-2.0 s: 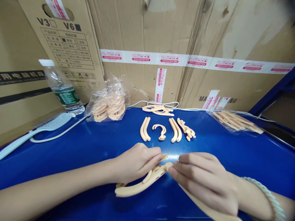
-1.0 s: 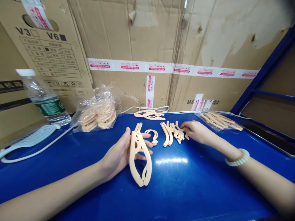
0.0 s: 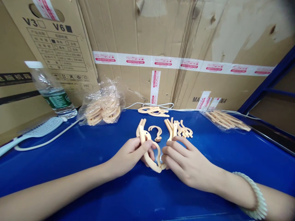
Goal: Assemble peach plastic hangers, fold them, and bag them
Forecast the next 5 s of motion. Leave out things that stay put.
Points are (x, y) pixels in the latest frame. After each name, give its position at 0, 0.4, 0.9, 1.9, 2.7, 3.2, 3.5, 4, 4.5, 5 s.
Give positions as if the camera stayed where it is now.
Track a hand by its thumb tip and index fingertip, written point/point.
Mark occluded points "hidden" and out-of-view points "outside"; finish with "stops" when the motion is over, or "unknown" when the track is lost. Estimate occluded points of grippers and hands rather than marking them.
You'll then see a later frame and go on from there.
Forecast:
peach folding plastic hanger: (148, 153) (147, 150) (144, 151) (147, 150) (149, 148) (148, 149) (148, 150) (153, 147) (155, 146) (160, 159)
curved peach hanger arm: (173, 138) (180, 141) (187, 139) (169, 126) (173, 128) stops
short peach hanger extension: hidden hidden hidden hidden hidden hidden hidden hidden (184, 160) (184, 174)
peach hanger hook: (157, 150) (157, 148) (152, 147) (156, 148) (157, 149) (163, 160) (160, 159) (146, 165) (147, 168) hidden
left hand: (157, 141)/(156, 152) (156, 139)/(153, 156) (150, 134)/(144, 151) (154, 135)/(150, 153) (155, 141)/(153, 148) (153, 140)/(155, 147) (154, 144)/(158, 147) (152, 140)/(156, 143) (150, 146)/(157, 141) (152, 160)/(154, 160)
right hand: (167, 161)/(164, 161) (169, 156)/(169, 162) (174, 152)/(170, 157) (169, 141)/(163, 139) (170, 159)/(159, 154) (171, 153)/(160, 149) (171, 152)/(161, 141) (171, 148)/(164, 140) (168, 144)/(165, 152) (165, 159)/(165, 173)

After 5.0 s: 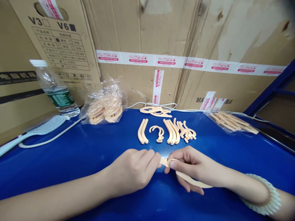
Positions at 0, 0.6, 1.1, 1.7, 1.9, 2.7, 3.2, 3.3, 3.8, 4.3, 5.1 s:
peach folding plastic hanger: (162, 161) (162, 161) (159, 159) (138, 158) (139, 156) (145, 155) (149, 155) (149, 154) (154, 147) (153, 151) (138, 148)
short peach hanger extension: (188, 178) (183, 179) (170, 166) (188, 151) (189, 121) hidden hidden hidden hidden hidden hidden
peach hanger hook: hidden hidden hidden (147, 165) (150, 159) (157, 154) (162, 145) (165, 141) (184, 139) (179, 146) (177, 171)
left hand: (154, 162)/(156, 162) (152, 162)/(151, 166) (152, 158)/(151, 165) (153, 138)/(152, 141) (152, 136)/(148, 140) (151, 137)/(140, 141) (153, 139)/(144, 143) (153, 139)/(143, 138) (152, 151)/(162, 143) (158, 164)/(166, 166) (155, 176)/(155, 183)
right hand: (167, 162)/(167, 176) (164, 166)/(176, 179) (168, 168)/(178, 182) (182, 133)/(179, 141) (194, 119)/(190, 118) (182, 141)/(170, 135) (167, 170)/(159, 162) (166, 169)/(162, 161) (171, 161)/(169, 157) (169, 173)/(170, 170) (165, 187)/(167, 178)

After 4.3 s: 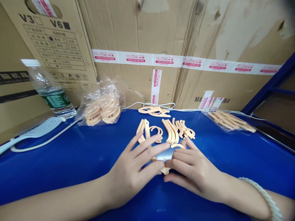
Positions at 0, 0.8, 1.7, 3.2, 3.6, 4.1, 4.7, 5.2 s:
peach folding plastic hanger: (151, 152) (136, 150) (142, 132) (136, 128) stops
peach hanger hook: (178, 147) (177, 173) (177, 143) (156, 130) (156, 130) (156, 130) (154, 128) (154, 126)
left hand: (157, 166)/(165, 168) (154, 178)/(154, 186) (134, 137)/(142, 142) (152, 169)/(151, 139) (152, 168)/(151, 139) (152, 167)/(151, 138) (152, 162)/(150, 137) (153, 170)/(162, 162)
right hand: (168, 175)/(169, 172) (165, 190)/(167, 180) (171, 151)/(170, 148) (168, 143)/(166, 138) (183, 142)/(178, 133) (185, 133)/(182, 127) (155, 139)/(152, 134) (165, 108)/(163, 107)

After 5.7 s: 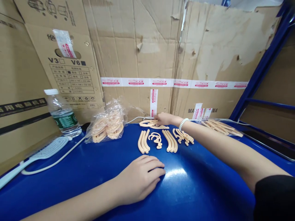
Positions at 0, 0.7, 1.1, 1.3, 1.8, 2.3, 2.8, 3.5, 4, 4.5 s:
peach folding plastic hanger: (150, 123) (148, 123) (155, 123) (167, 147) (169, 158) (168, 151) (165, 148) (162, 149) (158, 163) (151, 179)
short peach hanger extension: hidden hidden hidden hidden hidden hidden hidden (187, 118) (182, 135) (183, 154)
left hand: (160, 177)/(167, 174) (159, 178)/(167, 176) (155, 169)/(162, 163) (150, 155)/(150, 146) (159, 158)/(159, 155) (156, 156)/(156, 150) (154, 151)/(153, 154) (148, 146)/(148, 156) (161, 158)/(156, 172) (163, 164)/(163, 170)
right hand: (156, 124)/(155, 121) (151, 121)/(152, 119) (164, 116)/(164, 117) (175, 129)/(172, 127) (171, 149)/(168, 140) (170, 154)/(171, 155) (172, 142)/(174, 146) (179, 129)/(180, 132) (169, 152)/(172, 149) (168, 161)/(165, 163)

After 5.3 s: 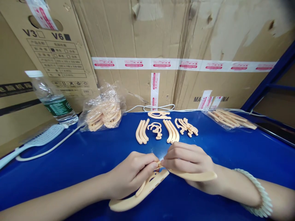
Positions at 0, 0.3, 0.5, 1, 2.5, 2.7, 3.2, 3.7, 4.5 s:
peach folding plastic hanger: (141, 190) (139, 186) (139, 176) (141, 165) (151, 156) (153, 153) (150, 148) (149, 149) (144, 145)
short peach hanger extension: (191, 176) (202, 187) (190, 149) (194, 116) (184, 123) (184, 123) (184, 123) (184, 123) hidden
curved peach hanger arm: hidden hidden hidden (149, 165) (157, 148) (160, 145) (185, 136) (187, 139) (184, 124)
left hand: (158, 163)/(154, 178) (159, 159)/(151, 176) (159, 152)/(156, 168) (155, 146)/(155, 145) (155, 143)/(159, 143) (155, 145)/(160, 146) (151, 140)/(156, 146) (149, 138)/(151, 149) (146, 133)/(146, 144)
right hand: (176, 170)/(163, 175) (173, 169)/(164, 172) (174, 148)/(165, 153) (195, 127)/(191, 119) (161, 174)/(158, 175) (161, 168)/(159, 167) (170, 156)/(168, 162) (171, 158)/(169, 167) (190, 128)/(187, 132)

